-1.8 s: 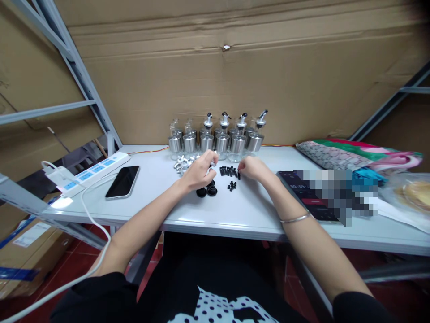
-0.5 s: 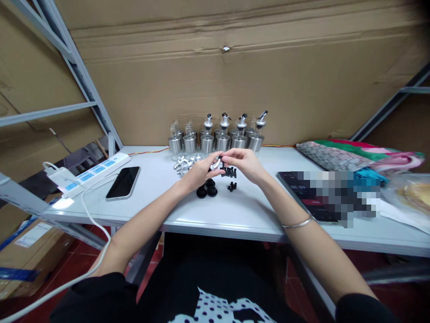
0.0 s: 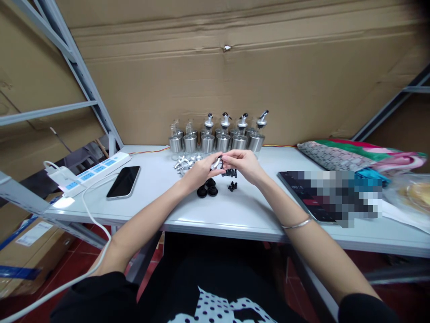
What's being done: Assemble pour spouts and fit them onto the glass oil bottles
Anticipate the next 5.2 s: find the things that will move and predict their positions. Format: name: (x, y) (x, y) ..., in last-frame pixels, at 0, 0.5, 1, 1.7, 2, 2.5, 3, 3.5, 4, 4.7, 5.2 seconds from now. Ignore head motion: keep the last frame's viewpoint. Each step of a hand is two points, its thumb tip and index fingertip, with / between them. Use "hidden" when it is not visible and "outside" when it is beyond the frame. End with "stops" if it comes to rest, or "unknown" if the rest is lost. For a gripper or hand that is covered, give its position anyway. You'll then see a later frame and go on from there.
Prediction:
glass oil bottle with steel sleeve: (190, 144) (190, 144) (190, 144) (190, 144) (190, 144) (190, 144) (190, 144) (190, 144) (190, 144) (191, 141) (209, 147)
silver pour spout: (216, 164) (215, 163) (217, 167) (215, 165) (216, 164) (215, 162) (213, 162) (215, 163) (217, 163) (223, 153) (241, 154)
black spout lever cap: (221, 159) (219, 160) (221, 163) (221, 160) (223, 161) (223, 157) (222, 155) (224, 158) (223, 160) (232, 149) hidden
left hand: (224, 172)/(223, 154) (225, 169)/(219, 156) (222, 172)/(220, 163) (218, 167)/(215, 161) (223, 170)/(217, 162) (221, 166)/(219, 160) (218, 164)/(218, 161) (219, 165)/(219, 163) (222, 170)/(221, 161) (191, 132)/(192, 127) (210, 119)/(205, 118)
right hand: (221, 158)/(221, 158) (220, 163)/(220, 159) (220, 167)/(222, 165) (223, 159)/(218, 158) (224, 160)/(222, 158) (226, 158)/(224, 154) (225, 159)/(221, 155) (227, 158)/(221, 154) (224, 157)/(222, 157) (233, 146)/(228, 148) (241, 138)/(237, 148)

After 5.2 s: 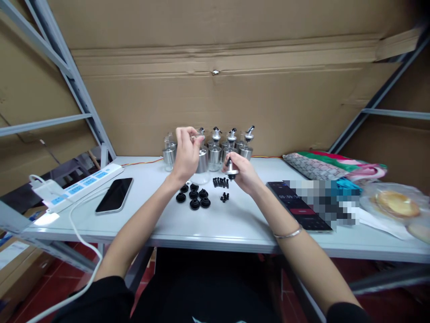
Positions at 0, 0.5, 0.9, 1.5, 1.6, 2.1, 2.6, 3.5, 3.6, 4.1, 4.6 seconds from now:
glass oil bottle with steel sleeve: (201, 161) (217, 205) (215, 206) (214, 208) (214, 208) (215, 210) (215, 211) (188, 144) (188, 148) (187, 155) (184, 156)
silver pour spout: (230, 167) (231, 168) (223, 162) (214, 177) (214, 177) (216, 179) (213, 182) (190, 112) (188, 119) (186, 134) (182, 136)
black spout lever cap: hidden hidden hidden hidden hidden (225, 171) (208, 135) (193, 102) (190, 111) (186, 128) (182, 130)
left hand: (201, 135)/(197, 135) (228, 179)/(223, 176) (226, 189)/(221, 182) (226, 195)/(217, 161) (226, 194)/(216, 161) (225, 194)/(224, 171) (223, 193)/(218, 175) (194, 118)/(189, 108) (191, 126)/(189, 118) (187, 140)/(185, 132) (185, 146)/(176, 134)
right hand: (230, 153)/(227, 161) (231, 150)/(229, 161) (236, 143)/(240, 152) (223, 156)/(226, 163) (223, 161)/(221, 165) (240, 173)/(220, 169) (229, 170)/(215, 172) (241, 148)/(231, 156) (247, 147)/(236, 157) (239, 152)/(230, 162) (236, 153)/(229, 162)

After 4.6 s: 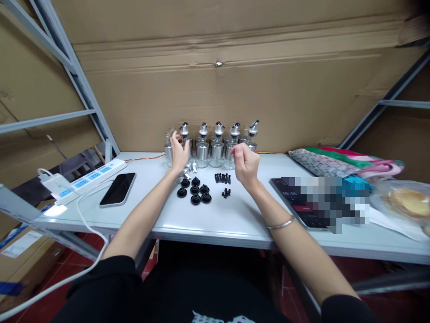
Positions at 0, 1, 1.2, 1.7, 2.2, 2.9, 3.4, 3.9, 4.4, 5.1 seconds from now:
silver pour spout: hidden (208, 164) (206, 164) (207, 165) (214, 168) (214, 172) stops
left hand: (187, 141)/(178, 129) (202, 157)/(204, 151) (202, 156)/(201, 154) (205, 155)/(202, 154) (222, 185)/(207, 177) (223, 186)/(206, 181) (222, 187)/(206, 182) (222, 186)/(207, 182) stops
right hand: (238, 147)/(230, 157) (212, 164)/(212, 161) (208, 166)/(207, 165) (208, 164)/(206, 164) (213, 157)/(214, 165) (219, 151)/(219, 172) (221, 194)/(222, 192) (215, 193)/(218, 190) (218, 164)/(222, 161) (223, 161)/(222, 159)

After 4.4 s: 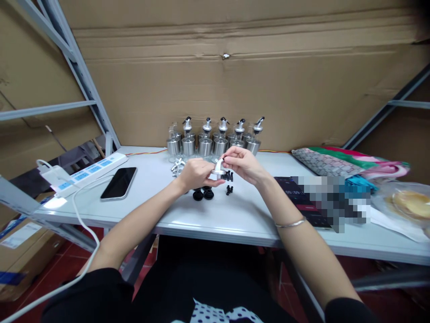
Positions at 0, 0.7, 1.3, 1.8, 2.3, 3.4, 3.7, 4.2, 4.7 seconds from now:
silver pour spout: (218, 169) (219, 169) (218, 168) (218, 170) (228, 153) (228, 154) (226, 156) (224, 159) (225, 155)
small black spout plug: (223, 159) (224, 159) (222, 159) (223, 161) (233, 146) (234, 146) (230, 147) (227, 151) hidden
round black spout base: hidden hidden hidden hidden (206, 186) (221, 164) stops
left hand: (226, 181)/(209, 176) (227, 181)/(212, 176) (225, 179)/(210, 176) (226, 182)/(209, 176) (210, 181)/(203, 182) (217, 166)/(220, 163) (218, 168)/(222, 166) (218, 170)/(219, 167) (217, 167)/(217, 164)
right hand: (223, 160)/(226, 157) (228, 157)/(227, 155) (224, 150)/(214, 156) (219, 154)/(215, 162) (232, 139)/(230, 151) (235, 138)/(228, 149) (232, 141)/(225, 150) (227, 146)/(223, 150) (231, 143)/(226, 148)

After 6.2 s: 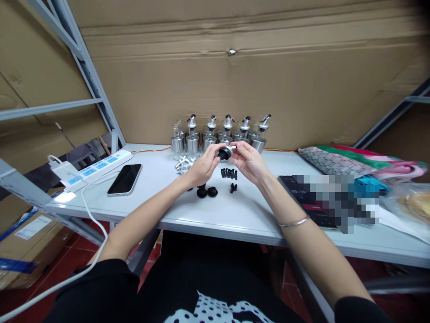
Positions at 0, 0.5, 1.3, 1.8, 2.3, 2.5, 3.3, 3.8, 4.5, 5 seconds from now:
silver pour spout: (228, 151) (228, 151) (227, 152) (226, 152) (225, 151) (225, 151) (220, 152) (220, 152) (217, 157) (216, 160)
round black spout base: (224, 153) (225, 154) (224, 154) (223, 154) (222, 153) (222, 153) (219, 155) (220, 155) (218, 159) (216, 162)
left hand: (221, 158)/(227, 146) (220, 158)/(225, 157) (220, 157)/(222, 158) (219, 157)/(222, 158) (218, 156)/(222, 158) (219, 156)/(221, 155) (221, 158)/(224, 147) (220, 160)/(217, 159) (215, 163)/(211, 163) (214, 167)/(208, 166)
right hand: (235, 142)/(233, 145) (234, 143)/(232, 146) (233, 145)/(230, 147) (234, 146)/(231, 147) (233, 147)/(230, 147) (234, 146)/(231, 146) (220, 161)/(219, 152) (221, 161)/(222, 151) (220, 164)/(220, 156) (219, 168)/(220, 161)

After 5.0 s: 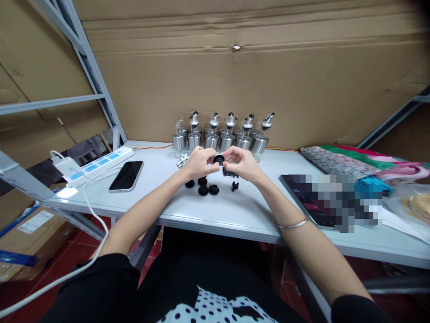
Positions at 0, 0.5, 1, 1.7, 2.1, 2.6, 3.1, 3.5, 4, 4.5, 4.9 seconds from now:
silver pour spout: (218, 158) (220, 157) (224, 149) (227, 150) (225, 151) (228, 149) (227, 153) (220, 152) (222, 161) stops
round black spout base: (218, 160) (220, 160) (225, 157) (228, 158) (227, 158) (229, 157) (227, 161) (220, 160) (219, 168) stops
black spout lever cap: hidden hidden (238, 172) (238, 172) (238, 172) (238, 172) (238, 172) (238, 172) (239, 172) (237, 155) (232, 157)
left hand: (216, 164)/(210, 164) (217, 163)/(210, 164) (221, 161)/(221, 156) (225, 161)/(233, 151) (226, 161)/(229, 152) (222, 159)/(230, 150) (230, 170)/(233, 156) (226, 162)/(226, 156) (229, 166)/(226, 163) (223, 167)/(227, 148) (223, 170)/(229, 150)
right hand: (221, 165)/(223, 159) (223, 164)/(224, 159) (225, 161)/(232, 153) (225, 160)/(232, 156) (224, 164)/(230, 158) (226, 162)/(229, 155) (225, 163)/(231, 158) (235, 153)/(232, 154) (242, 168)/(241, 169) (231, 153)/(238, 153) (231, 151)/(232, 151)

